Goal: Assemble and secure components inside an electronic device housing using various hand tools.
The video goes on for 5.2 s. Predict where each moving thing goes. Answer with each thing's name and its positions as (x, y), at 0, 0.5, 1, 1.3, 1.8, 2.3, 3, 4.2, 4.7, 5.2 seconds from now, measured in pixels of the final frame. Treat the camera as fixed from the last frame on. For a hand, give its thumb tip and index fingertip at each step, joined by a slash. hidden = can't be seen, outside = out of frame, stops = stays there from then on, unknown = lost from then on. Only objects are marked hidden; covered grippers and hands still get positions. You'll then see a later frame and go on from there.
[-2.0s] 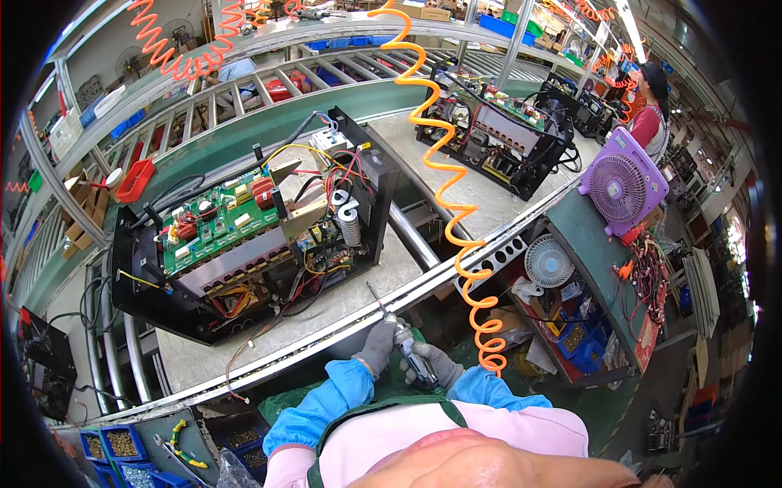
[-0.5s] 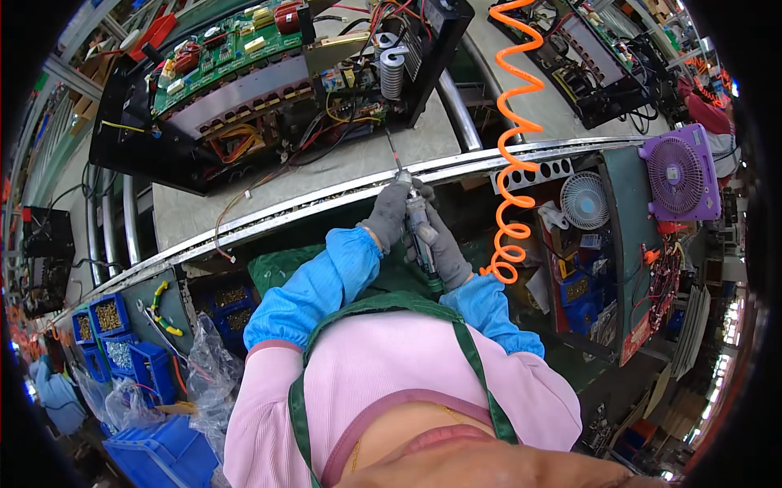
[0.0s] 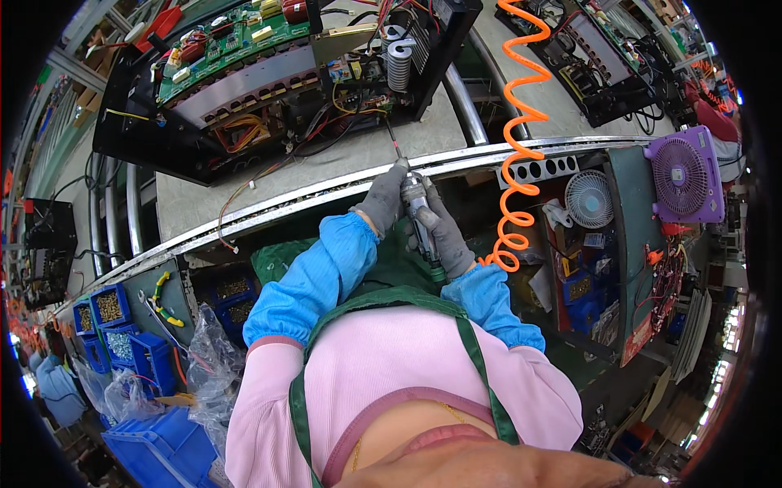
orange coiled air hose: (523, 140) (524, 135) (523, 137) (526, 130) (514, 123) (521, 126) (514, 128) (539, 92) (540, 103) (529, 106)
left hand: (401, 160)/(416, 175) (403, 159)/(414, 175) (406, 161)/(416, 176) (405, 162)/(414, 174) (405, 159)/(416, 172) (392, 165)/(408, 170) (398, 171)/(392, 165) (344, 153)/(355, 154) (155, 326)/(155, 330) (313, 182)/(307, 158)

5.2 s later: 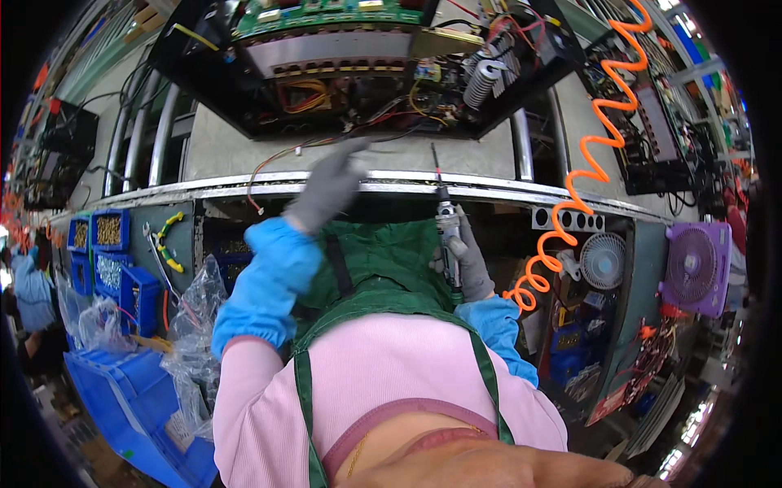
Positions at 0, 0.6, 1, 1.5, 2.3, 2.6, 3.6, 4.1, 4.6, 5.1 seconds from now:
pneumatic screwdriver: (448, 232) (448, 230) (453, 242) (512, 280) (537, 236) (533, 235) (551, 239) stops
yellow-green handled pliers: (162, 242) (162, 242) (162, 242) (162, 242) (162, 242) (162, 242) (162, 242) (162, 242) (166, 235) (141, 221)
small green board with cable and red coil: hidden (423, 120) (447, 121) (430, 128) (402, 163) (405, 162) (399, 152) stops
orange coiled air hose: (590, 165) (606, 176) (600, 197) (658, 229) (631, 171) (620, 158) (613, 113) stops
left hand: (365, 168)/(364, 142) (410, 145)/(396, 136) (450, 130)/(446, 106) (423, 131)/(425, 118) (395, 170)/(397, 155) (396, 172)/(398, 157) (351, 173)/(352, 153) (165, 243)/(158, 239) (168, 249)/(160, 250) (152, 233)/(147, 213)
right hand: (454, 243)/(458, 210) (456, 243)/(454, 211) (446, 275)/(459, 223) (517, 309)/(516, 279) (548, 244)/(551, 243) (537, 228)/(544, 228) (450, 164)/(451, 160) (456, 163)/(454, 155) (461, 161)/(460, 154) (455, 161)/(451, 153)

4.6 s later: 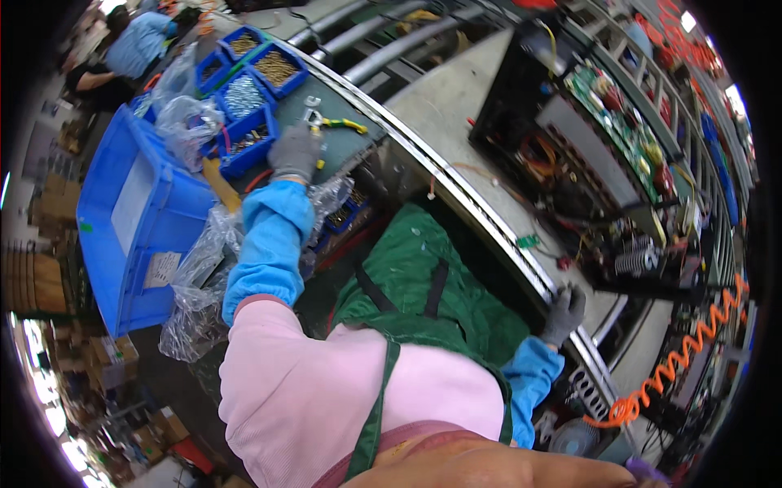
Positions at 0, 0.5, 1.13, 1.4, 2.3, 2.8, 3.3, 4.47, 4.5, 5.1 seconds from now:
yellow-green handled pliers: (326, 127) (328, 96) (547, 309) (561, 317) (617, 305) (622, 269) (626, 263) (626, 246) stops
small green board with cable and red coil: (556, 259) (556, 259) (556, 259) (556, 259) (583, 246) (582, 246) (578, 249) (573, 245) (573, 246) hidden
left hand: (312, 138)/(303, 131) (324, 114)/(331, 95) (545, 297)/(548, 303) (559, 309)/(563, 302) (579, 268)/(593, 253) (570, 255)/(591, 231) (572, 263)/(581, 238) (582, 249)/(575, 248) (580, 249)/(574, 248) (562, 266)/(568, 258)
right hand: (568, 291)/(570, 286) (565, 288)/(567, 281) (568, 309)/(568, 300) (564, 329)/(562, 318) (615, 315)/(634, 296) (618, 273)/(627, 255) (618, 267)/(629, 245) (616, 249)/(627, 228) (616, 249)/(627, 228) (620, 241)/(622, 227)

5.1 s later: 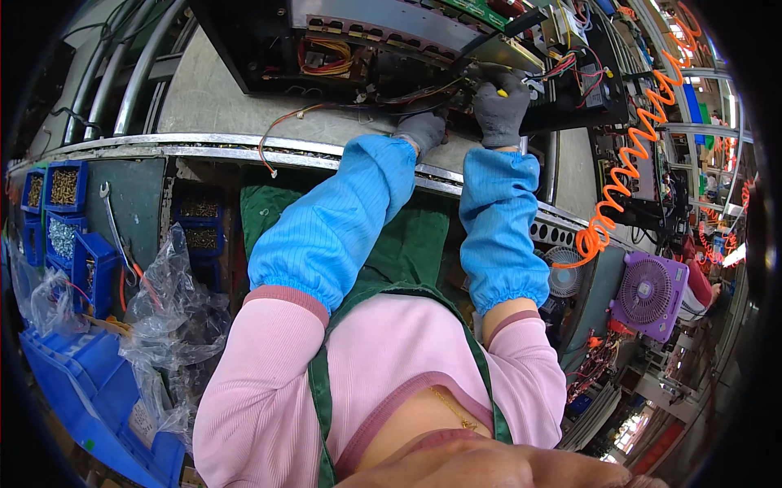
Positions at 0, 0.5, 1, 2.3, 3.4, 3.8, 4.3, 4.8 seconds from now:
yellow-green handled pliers: (499, 88) (499, 84) (499, 81) (511, 104) (492, 171) (483, 179) (505, 174) (492, 164)
small green board with cable and red coil: hidden hidden hidden hidden (436, 124) (431, 123) (422, 158) (342, 157)
left hand: (437, 136)/(438, 124) (447, 142)/(443, 127) (440, 142)/(439, 131) (452, 143)/(449, 141) (426, 135)/(429, 125) (427, 144)/(430, 131) (407, 134)/(420, 130) (330, 109)/(351, 105)
right hand: (486, 83)/(480, 67) (491, 80)/(494, 68) (485, 73)/(489, 68) (507, 100)/(502, 86) (502, 194)/(521, 179) (474, 199)/(485, 191) (505, 192)/(497, 186) (504, 186)/(495, 174)

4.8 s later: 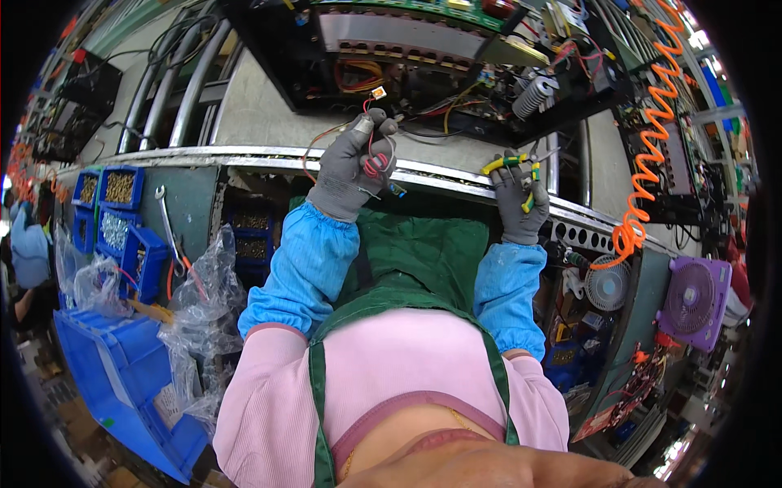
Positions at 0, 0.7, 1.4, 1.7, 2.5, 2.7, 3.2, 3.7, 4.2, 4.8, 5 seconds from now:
yellow-green handled pliers: (523, 168) (524, 169) (524, 165) (526, 166) (455, 168) (333, 142) (347, 161) (452, 167) (533, 267) hidden hidden
small green board with cable and red coil: (378, 162) (159, 226) (142, 221) (148, 209) (153, 223) (206, 206) (289, 191) (124, 179) (36, 248) (43, 248) (44, 255)
left hand: (363, 119)/(380, 114) (121, 229)/(122, 217) (107, 215)/(114, 199) (127, 201)/(134, 197) (116, 199)/(116, 196) (167, 171)/(169, 167) (252, 147)/(267, 146) (88, 189)/(95, 177) (19, 268)/(19, 259) (27, 264)/(27, 256) (31, 266)/(32, 259)
right hand: (536, 189)/(526, 178) (539, 179)/(523, 154) (540, 176)/(524, 155) (539, 176)/(523, 159) (441, 191)/(435, 161) (311, 183)/(305, 155) (336, 195)/(337, 178) (441, 190)/(446, 179) (527, 285)/(532, 282) (515, 311)/(526, 320) (506, 306)/(516, 312)

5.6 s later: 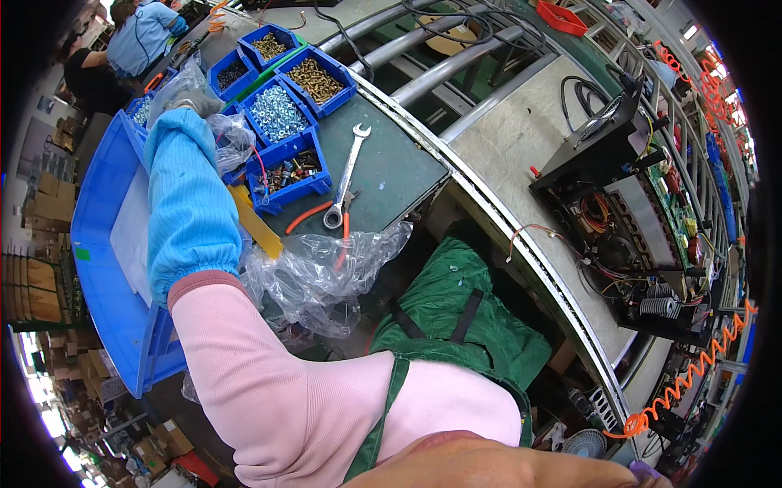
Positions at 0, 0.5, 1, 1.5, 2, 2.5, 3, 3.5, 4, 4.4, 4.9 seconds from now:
yellow-green handled pliers: hidden (516, 423) (531, 408) (557, 348) (472, 207) (393, 187) (400, 195) stops
left hand: (219, 106)/(203, 93) (274, 91)/(251, 70) (395, 45)/(401, 7) (554, 330)/(558, 314) (458, 174)/(447, 162) (393, 161)/(375, 144) (400, 162)/(380, 145) (400, 163)/(383, 147) (391, 163)/(373, 148) (404, 160)/(388, 146) unknown
right hand: (527, 395)/(534, 394) (512, 427)/(515, 427) (520, 415)/(519, 419) (545, 366)/(541, 353) (554, 350)/(543, 341) (594, 330)/(590, 322) (602, 322)/(599, 310) (600, 322)/(598, 310) (601, 319)/(598, 304) (596, 289)/(580, 275) (576, 276)/(562, 271)

